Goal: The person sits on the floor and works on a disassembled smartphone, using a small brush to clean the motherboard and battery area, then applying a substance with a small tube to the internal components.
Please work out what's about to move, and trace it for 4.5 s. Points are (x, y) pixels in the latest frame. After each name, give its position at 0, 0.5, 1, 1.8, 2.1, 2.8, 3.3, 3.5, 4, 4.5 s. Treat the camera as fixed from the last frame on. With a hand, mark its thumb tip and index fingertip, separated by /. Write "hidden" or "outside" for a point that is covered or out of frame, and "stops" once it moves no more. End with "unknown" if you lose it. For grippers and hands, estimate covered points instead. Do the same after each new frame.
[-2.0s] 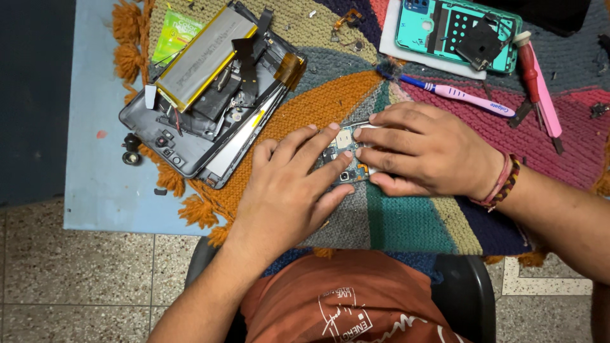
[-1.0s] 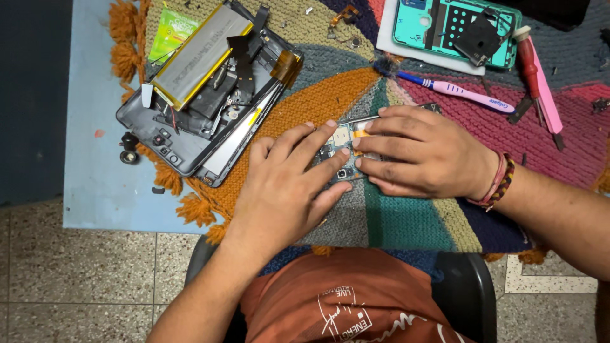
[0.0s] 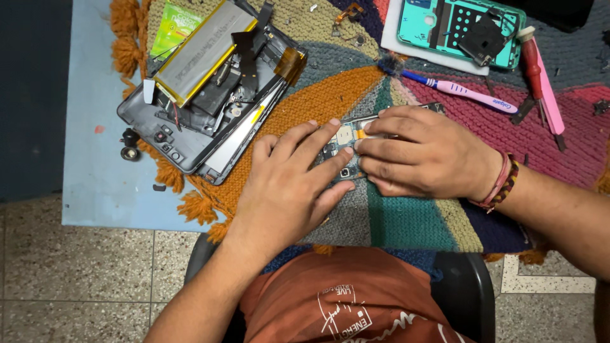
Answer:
left hand: (349, 190)/(346, 153) (350, 190)/(349, 153) (350, 188)/(347, 153) (345, 190)/(337, 152) stops
right hand: (371, 177)/(361, 158) (384, 178)/(364, 174) (378, 184)/(364, 170) (381, 185)/(362, 171) (382, 182)/(361, 169) (416, 171)/(407, 145) (519, 108)/(540, 79) (492, 129)/(499, 102) (369, 175)/(353, 130) (369, 173)/(352, 127)

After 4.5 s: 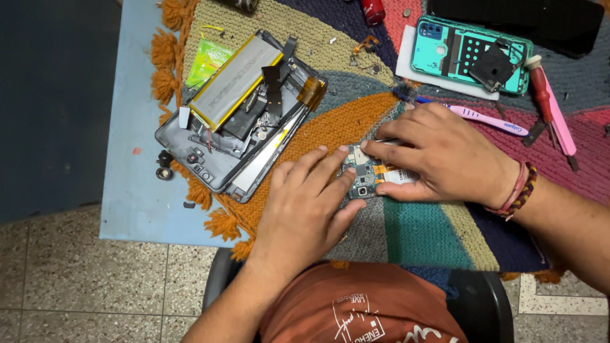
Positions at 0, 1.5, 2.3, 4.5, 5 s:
right hand: (382, 190)/(366, 148) (380, 193)/(368, 146) (372, 196)/(368, 146) (367, 199)/(371, 150) (366, 197)/(369, 147)

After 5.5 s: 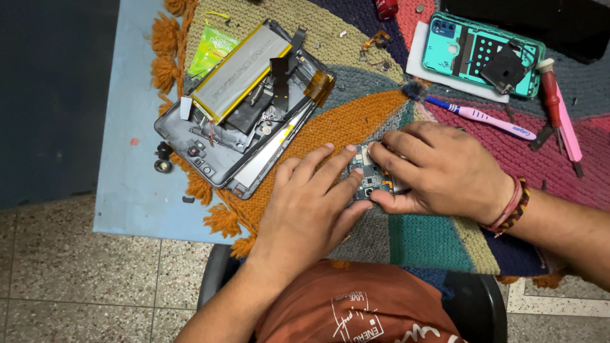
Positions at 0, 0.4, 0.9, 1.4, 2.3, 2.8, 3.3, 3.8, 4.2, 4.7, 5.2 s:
pink and blue toothbrush: (472, 112) (472, 112) (472, 112) (472, 112) (472, 112) (472, 112) (472, 112) (472, 112) (471, 113) (453, 177) (447, 165)
red screwdriver with white cap: (552, 100) (552, 100) (552, 100) (552, 100) (559, 102) (567, 105) stops
pink utility knife: (567, 126) (567, 126) (567, 126) (567, 126) (560, 95) (582, 120) stops
right hand: (372, 194)/(376, 146) (371, 195)/(376, 145) (371, 195)/(373, 146) (442, 153)/(449, 113) (552, 125)/(563, 110) (553, 133)/(563, 111) (510, 283)/(493, 248) (494, 148)/(496, 117) (498, 131)/(499, 109) (483, 195)/(465, 175) (479, 184)/(456, 167)

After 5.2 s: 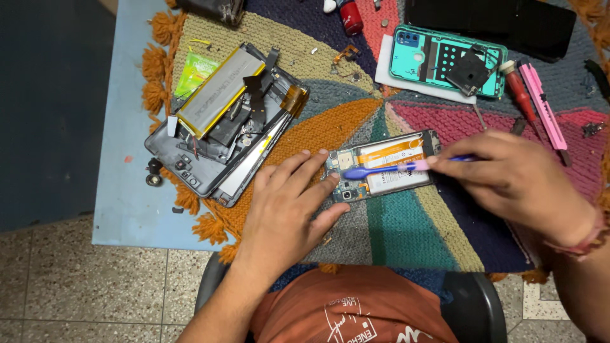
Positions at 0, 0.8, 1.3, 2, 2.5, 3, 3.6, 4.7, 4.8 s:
pink and blue toothbrush: (421, 165) (411, 170) (404, 168) (405, 161) (415, 156) (422, 162) (460, 128) (568, 119) (587, 112)
left hand: (343, 211)/(334, 177) (344, 212)/(331, 182) (343, 212)/(330, 181) (343, 211)/(330, 182) (343, 212)/(331, 182) (343, 211)/(331, 180) (343, 210)/(331, 177) (355, 216)/(353, 160) (357, 213)/(353, 159)
right hand: (458, 182)/(433, 166) (444, 180)/(417, 167) (439, 177)/(410, 165) (440, 178)/(413, 165) (447, 175)/(425, 160) (459, 178)/(434, 161) (490, 149)/(480, 129) (571, 150)/(580, 134) (580, 144)/(585, 126)

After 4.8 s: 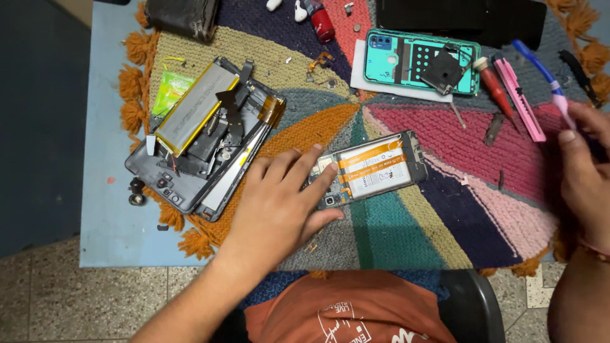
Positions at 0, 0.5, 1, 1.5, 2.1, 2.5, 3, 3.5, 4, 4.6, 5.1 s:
pink and blue toothbrush: (560, 103) (519, 120) stops
red screwdriver with white cap: (498, 93) (493, 93) (517, 77) (568, 74) (462, 71) (480, 71) (378, 221) (367, 193) (344, 233) (353, 212) (358, 207)
black motherboard cover plate: (442, 71) (442, 71) (442, 71) (442, 71) (438, 73) (444, 78) (346, 223) (344, 224) (311, 197) (325, 177) (325, 177)
left hand: (338, 219)/(331, 165) (333, 224)/(331, 182) (334, 222)/(333, 183) (335, 224)/(334, 186) (332, 224)/(328, 184) (332, 221)/(320, 174) (336, 244)/(333, 195) (319, 240)/(312, 226) (311, 229)/(307, 225) (327, 217)/(308, 171) (325, 213)/(306, 160)
right hand: (560, 135)/(564, 117) (501, 125)/(512, 101) (526, 94)/(538, 68) (538, 98)/(545, 91) (424, 100)/(455, 66) (437, 114)/(452, 72) (394, 217)/(342, 213) (371, 206)/(356, 196) (335, 242)/(332, 213) (347, 213)/(346, 191) (356, 214)/(349, 192)

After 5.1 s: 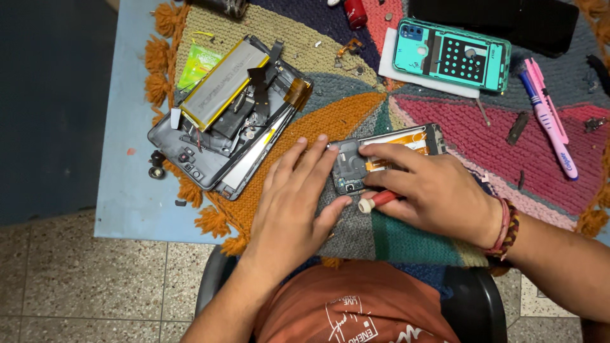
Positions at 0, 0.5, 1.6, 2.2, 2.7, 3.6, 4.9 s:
red screwdriver with white cap: (383, 198) (381, 197) (384, 204) (389, 202) (392, 198) (391, 210) (358, 136)
left hand: (346, 203)/(333, 149) (347, 205)/(342, 164) (346, 204)/(345, 170) (348, 209)/(344, 172) (344, 216)/(348, 188) (339, 228)/(351, 206) (341, 232)/(353, 208)
right hand: (376, 207)/(371, 184) (379, 205)/(371, 183) (384, 217)/(374, 186) (384, 212)/(383, 188) (391, 205)/(379, 183) (393, 218)/(380, 196) (358, 149)/(354, 125)

